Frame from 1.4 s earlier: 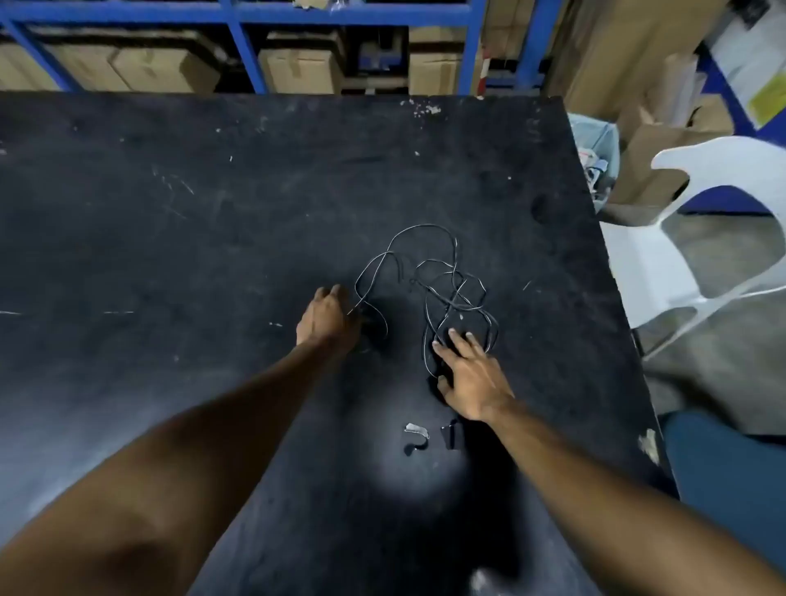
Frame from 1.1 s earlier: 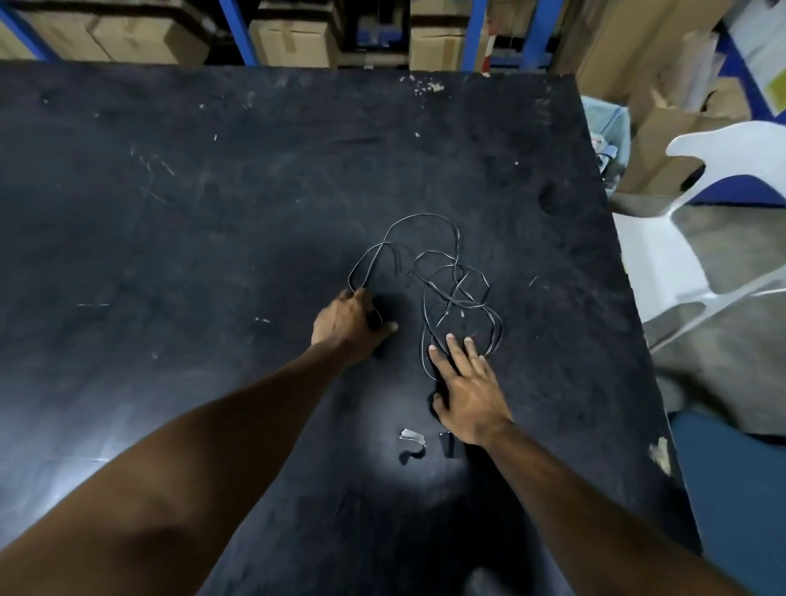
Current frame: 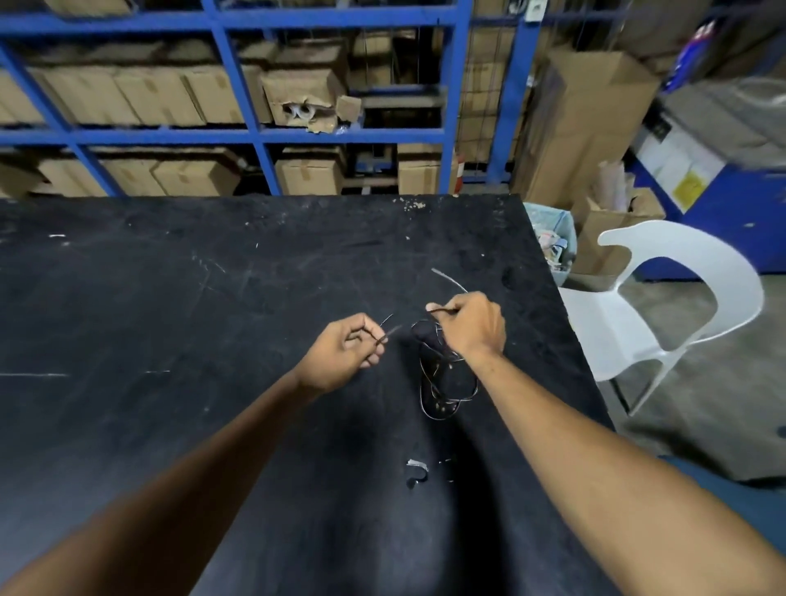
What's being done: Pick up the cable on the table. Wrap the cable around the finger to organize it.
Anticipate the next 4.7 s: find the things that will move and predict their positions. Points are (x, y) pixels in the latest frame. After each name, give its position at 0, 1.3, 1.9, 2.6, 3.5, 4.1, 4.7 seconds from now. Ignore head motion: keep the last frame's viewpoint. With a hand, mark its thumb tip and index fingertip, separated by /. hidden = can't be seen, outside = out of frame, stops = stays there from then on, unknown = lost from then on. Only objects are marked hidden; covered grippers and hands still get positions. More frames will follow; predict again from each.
thin black cable: (440, 369) (445, 379) (445, 371) (437, 354) (449, 363) (420, 352) (423, 353)
left hand: (366, 343)/(379, 345) (378, 221)/(393, 238) (410, 266)/(455, 206) (390, 169)/(358, 68) (393, 269)/(464, 239) (389, 179)/(438, 177) (384, 168)/(420, 155)
right hand: (425, 307)/(435, 315) (478, 203)/(465, 202) (463, 212)/(450, 212) (411, 273)/(388, 266) (440, 194)/(436, 187) (399, 296)/(370, 287) (389, 256)/(384, 245)

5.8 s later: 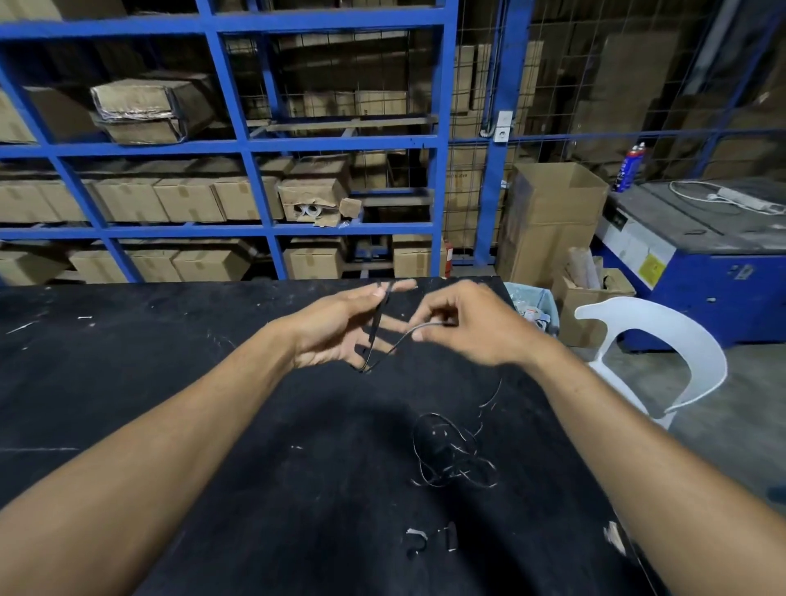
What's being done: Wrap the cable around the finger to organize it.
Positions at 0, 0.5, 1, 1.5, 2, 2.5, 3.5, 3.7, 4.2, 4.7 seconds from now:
thin black cable: (411, 369) (401, 354) (354, 289) (375, 311) (371, 276) (331, 258) (384, 292) (379, 285) (359, 258) (343, 283)
left hand: (386, 290)/(411, 287) (395, 290)/(435, 289) (336, 214)/(355, 195) (382, 272)/(402, 315) (366, 226)/(406, 219) (325, 212)/(344, 194) (391, 251)/(433, 249) (384, 238)/(418, 227) (352, 212)/(380, 196) (360, 244)/(383, 247)
right hand: (412, 335)/(409, 333) (417, 284)/(408, 281) (376, 341)/(359, 345) (394, 269)/(393, 250) (391, 282)/(379, 269) (364, 310)/(360, 327) (407, 280)/(393, 274) (388, 314)/(368, 313) (379, 330)/(355, 333) (392, 285)/(382, 288)

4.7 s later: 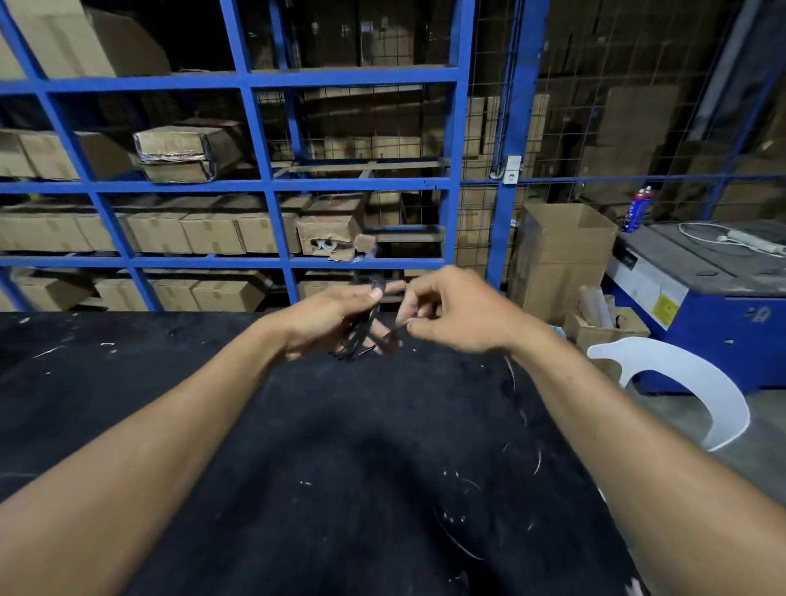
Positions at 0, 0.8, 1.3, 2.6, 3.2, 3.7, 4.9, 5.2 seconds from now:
thin black cable: (364, 322) (370, 277) (361, 324) (361, 272) (375, 325) (366, 278) (378, 345) (387, 320)
left hand: (381, 286)/(401, 288) (361, 236)/(394, 225) (374, 287)/(396, 288) (361, 235)/(373, 222) (382, 287)/(425, 299) (350, 231)/(389, 227) (391, 307)/(431, 324) (380, 277)/(425, 278)
right hand: (410, 325)/(400, 328) (386, 356)/(373, 350) (396, 324)/(396, 328) (391, 323)/(384, 330) (419, 273)/(414, 266) (383, 357)/(366, 347) (425, 292)/(426, 291) (404, 351)/(393, 340)

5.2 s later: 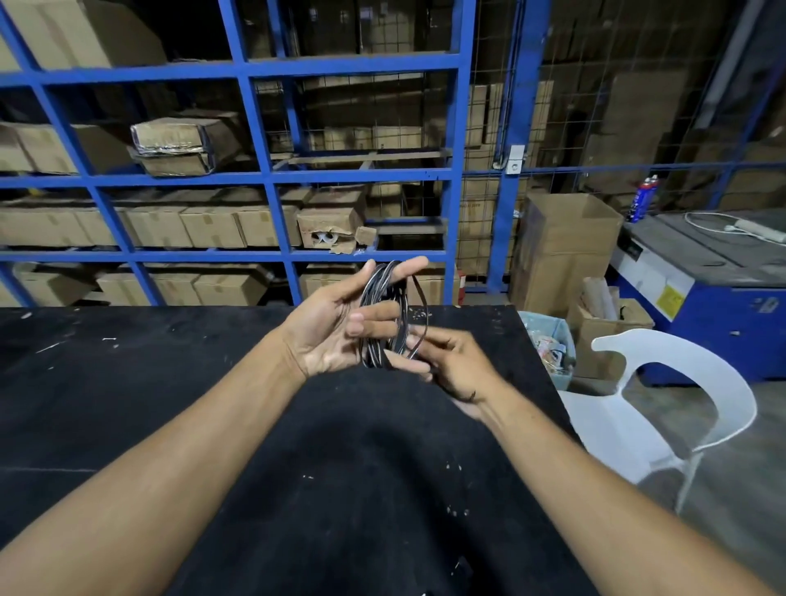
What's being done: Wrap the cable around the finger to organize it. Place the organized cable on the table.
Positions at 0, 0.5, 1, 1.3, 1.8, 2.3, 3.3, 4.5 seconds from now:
thin black cable: (388, 315) (369, 322) (388, 359) (403, 354) (423, 354) (424, 351) (426, 379) (386, 494)
left hand: (380, 271)/(427, 271) (374, 277)/(399, 276) (413, 310)/(404, 343) (398, 317)/(405, 350) (408, 308)/(408, 331) (410, 306)/(418, 336) (407, 343)/(414, 367) (384, 455)/(372, 480)
right hand: (406, 346)/(395, 335) (388, 380)/(383, 395) (399, 336)/(407, 328) (406, 327)/(418, 321) (415, 302)/(420, 306) (433, 302)/(438, 308) (440, 345)/(437, 341) outside/(446, 585)

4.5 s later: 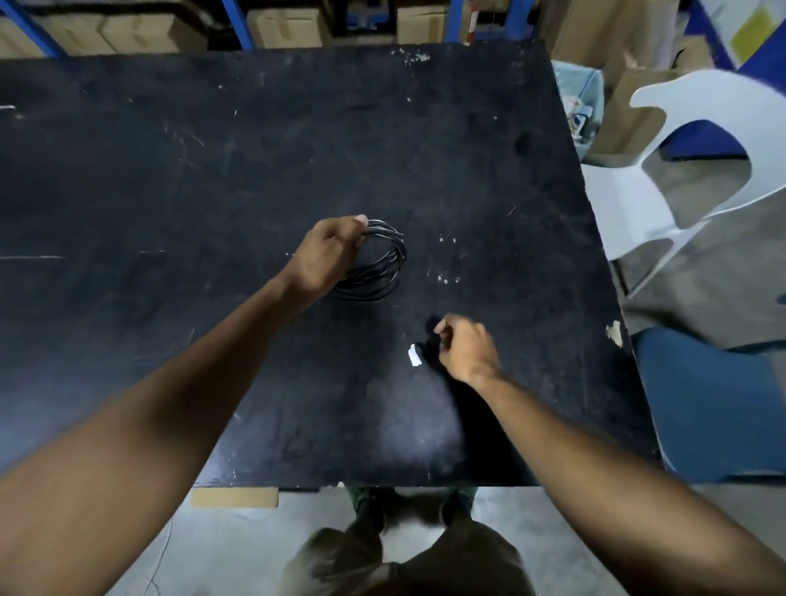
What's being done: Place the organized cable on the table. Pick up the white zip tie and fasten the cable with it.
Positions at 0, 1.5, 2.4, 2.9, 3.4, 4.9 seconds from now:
thin black cable: (368, 261) (409, 200) (391, 238) (388, 236) (399, 236) (410, 223)
white cable tie: (414, 355) (412, 197) (430, 191) (408, 196) (411, 191) (411, 150)
left hand: (363, 218)/(350, 246) (407, 169)/(381, 189) (413, 189)/(389, 219) (396, 170)/(373, 199) (394, 169)/(392, 204) (409, 167)/(404, 184)
right hand: (446, 347)/(434, 338) (434, 182)/(405, 189) (448, 182)/(447, 171) (417, 206)/(413, 178) (441, 197)/(423, 195) (412, 188)/(430, 122)

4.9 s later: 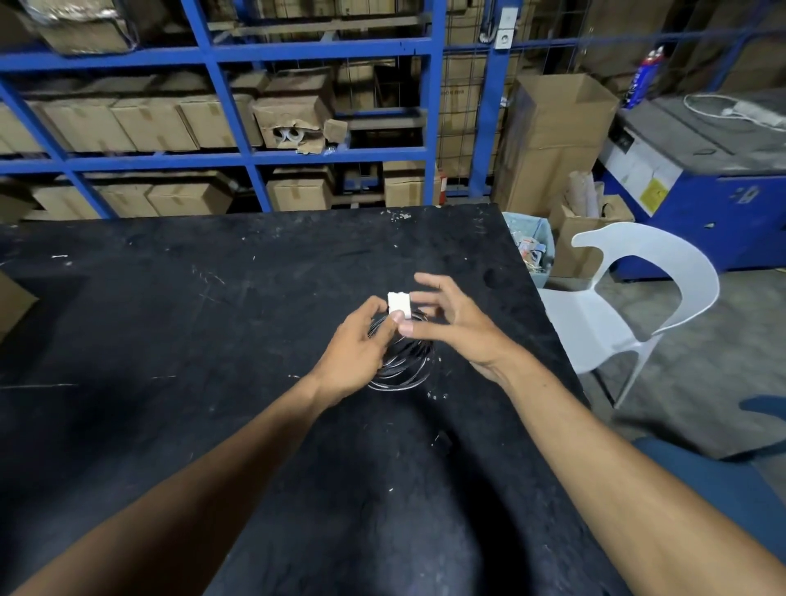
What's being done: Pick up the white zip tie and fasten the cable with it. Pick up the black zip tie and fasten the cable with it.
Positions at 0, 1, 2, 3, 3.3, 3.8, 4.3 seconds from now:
thin black cable: (400, 353) (409, 320) (407, 345) (395, 418) (399, 419) (415, 406) (417, 399)
white cable tie: (399, 304) (371, 300) (401, 375) (394, 449) (396, 452) (398, 434) (390, 418)
black cable tie: (442, 440) (442, 440) (442, 440) (445, 437) (458, 414) (436, 369) (428, 370)
left hand: (398, 313)/(395, 324) (378, 303)/(395, 318) (391, 308)/(397, 339) (387, 383)/(381, 411) (398, 385)/(380, 413) (414, 381)/(393, 405) (425, 378)/(401, 394)
right hand: (401, 328)/(412, 281) (410, 306)/(436, 314) (418, 324)/(424, 317) (444, 443)/(450, 433) (458, 420)/(453, 412) (423, 376)/(429, 367) (431, 379)/(432, 368)

